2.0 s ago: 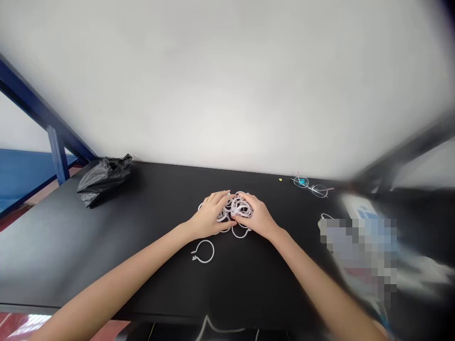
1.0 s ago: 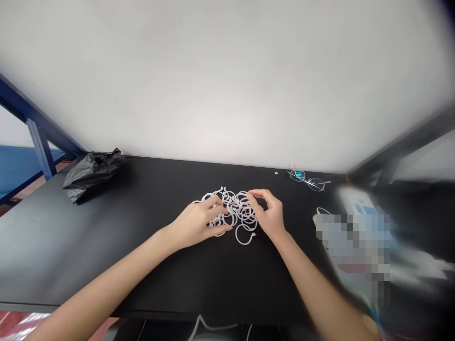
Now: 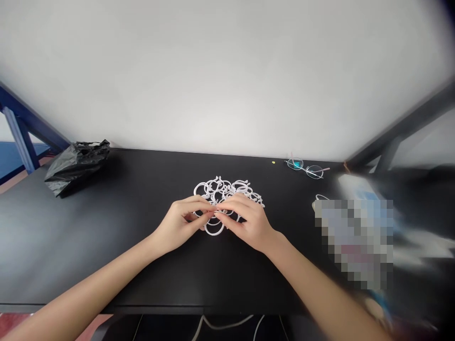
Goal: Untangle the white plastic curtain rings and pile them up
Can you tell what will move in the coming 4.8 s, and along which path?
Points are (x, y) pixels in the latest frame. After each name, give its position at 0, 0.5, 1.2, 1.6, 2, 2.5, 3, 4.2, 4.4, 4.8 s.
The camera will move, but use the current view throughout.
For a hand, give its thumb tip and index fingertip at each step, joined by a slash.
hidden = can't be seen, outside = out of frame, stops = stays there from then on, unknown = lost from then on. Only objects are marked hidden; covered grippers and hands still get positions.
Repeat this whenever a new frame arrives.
white plastic curtain ring: (205, 210) (203, 213) (193, 228) (192, 229) (193, 231) (174, 190) (169, 186) stops
left hand: (213, 214)/(220, 214) (208, 211)/(209, 211) (201, 225)/(196, 228) (199, 225)/(197, 231) (201, 226)/(197, 235) (187, 197)/(172, 192) (180, 190)/(170, 181) (206, 212)/(211, 198) (205, 210)/(210, 199) (206, 211)/(205, 211)
right hand: (218, 217)/(214, 212) (217, 218)/(215, 219) (215, 231)/(216, 242) (214, 232)/(214, 243) (216, 234)/(215, 246) (229, 210)/(231, 224) (231, 208)/(234, 221) (230, 210)/(224, 215) (230, 210)/(224, 216) (221, 212)/(218, 204)

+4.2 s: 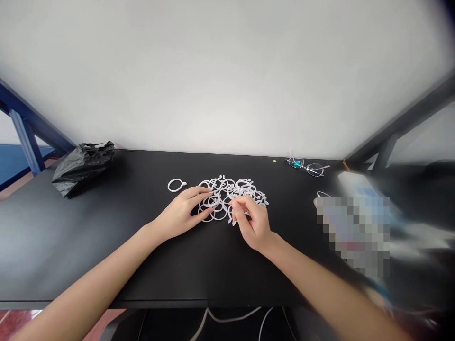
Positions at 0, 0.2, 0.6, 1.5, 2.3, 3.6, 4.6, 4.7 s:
white plastic curtain ring: (208, 204) (208, 203) (211, 202) (212, 204) (210, 204) (210, 204) (180, 180) (179, 181)
left hand: (212, 209)/(216, 195) (211, 206)/(215, 196) (212, 207)/(212, 207) (215, 216)/(216, 196) (210, 214)/(212, 193) (211, 211)/(212, 193) (184, 183)/(179, 177) (183, 184)/(178, 178)
right hand: (236, 205)/(230, 210) (236, 206)/(231, 211) (228, 208)/(225, 200) (229, 208)/(225, 208) (230, 208)/(221, 203) (231, 207)/(220, 204) (237, 201)/(228, 196) (238, 201)/(228, 196)

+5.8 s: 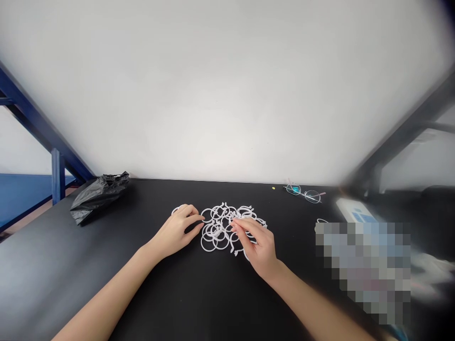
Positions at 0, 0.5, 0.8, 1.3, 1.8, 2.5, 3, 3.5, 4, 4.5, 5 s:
white plastic curtain ring: (208, 215) (205, 217) (205, 218) (204, 219) (203, 218) (213, 230) (219, 232) (213, 239) (211, 238) (209, 239) (179, 210)
left hand: (201, 223)/(206, 221) (206, 224)/(206, 228) (206, 221)/(206, 227) (205, 222)/(208, 226) (204, 222)/(206, 223) (212, 244)/(221, 241) (215, 246)/(222, 231) (224, 260)/(220, 232) (222, 251)/(218, 235) (221, 248)/(217, 239) (187, 209)/(182, 204)
right hand: (239, 227)/(230, 222) (239, 227)/(231, 222) (239, 227)/(231, 222) (238, 227)/(230, 223) (236, 230)/(226, 226) (235, 230)/(227, 222) (231, 238)/(227, 237) (227, 242)/(222, 241) (225, 244)/(222, 247) (224, 244)/(221, 247) (232, 234)/(227, 228)

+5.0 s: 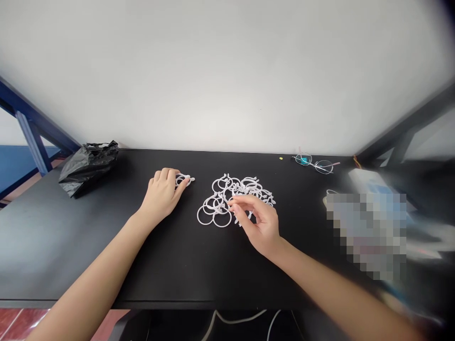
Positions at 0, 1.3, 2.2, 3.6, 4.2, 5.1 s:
white plastic curtain ring: (178, 182) (188, 194) stops
white plastic curtain ring: (210, 206) (211, 209) (215, 203) (220, 210) (215, 210) (215, 208)
left hand: (187, 180)/(181, 176) (217, 215)/(216, 214) (217, 215)/(219, 214) (215, 218)/(214, 214) (219, 216)/(220, 200) (218, 215)/(218, 203)
right hand: (237, 207)/(231, 201) (242, 205)/(235, 201) (235, 207)/(227, 194) (235, 209)/(229, 210) (235, 211)/(228, 207) (235, 211)/(226, 210)

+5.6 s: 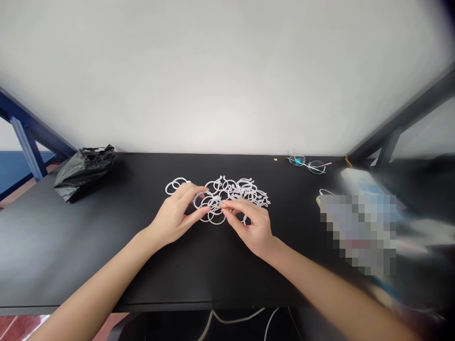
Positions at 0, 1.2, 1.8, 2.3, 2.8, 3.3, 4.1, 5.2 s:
white plastic curtain ring: (203, 200) (179, 188) stops
left hand: (208, 205)/(208, 192) (186, 187)/(188, 181) (212, 212)/(205, 218) (212, 212)/(201, 222) (214, 214)/(201, 222) (213, 232)/(213, 220) (210, 207)/(209, 213) (209, 201)/(210, 207)
right hand: (228, 211)/(221, 205) (230, 211)/(219, 212) (228, 212)/(218, 212) (227, 212)/(217, 212) (228, 212)/(218, 213) (227, 212)/(218, 213) (219, 219)/(214, 223) (222, 218)/(214, 216)

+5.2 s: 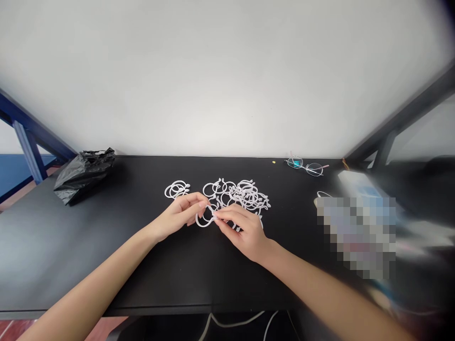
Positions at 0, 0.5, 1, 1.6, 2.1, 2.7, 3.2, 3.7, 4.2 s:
white plastic curtain ring: (205, 216) (209, 210) (208, 212) (183, 186) (176, 191) (179, 194) hidden hidden hidden
left hand: (207, 203)/(208, 210) (211, 220)/(215, 200) (210, 222)/(216, 204) (192, 191)/(185, 183) (182, 191)/(175, 183) (188, 193)/(188, 183) (203, 208)/(210, 205) (206, 212)/(216, 200) (198, 206)/(210, 207)
right hand: (220, 220)/(212, 218) (224, 212)/(218, 211) (225, 212)/(219, 214) (240, 203)/(232, 196) (238, 205)/(229, 200) (236, 206)/(227, 202) (236, 207)/(225, 203) (235, 208)/(224, 204) (232, 207)/(225, 196)

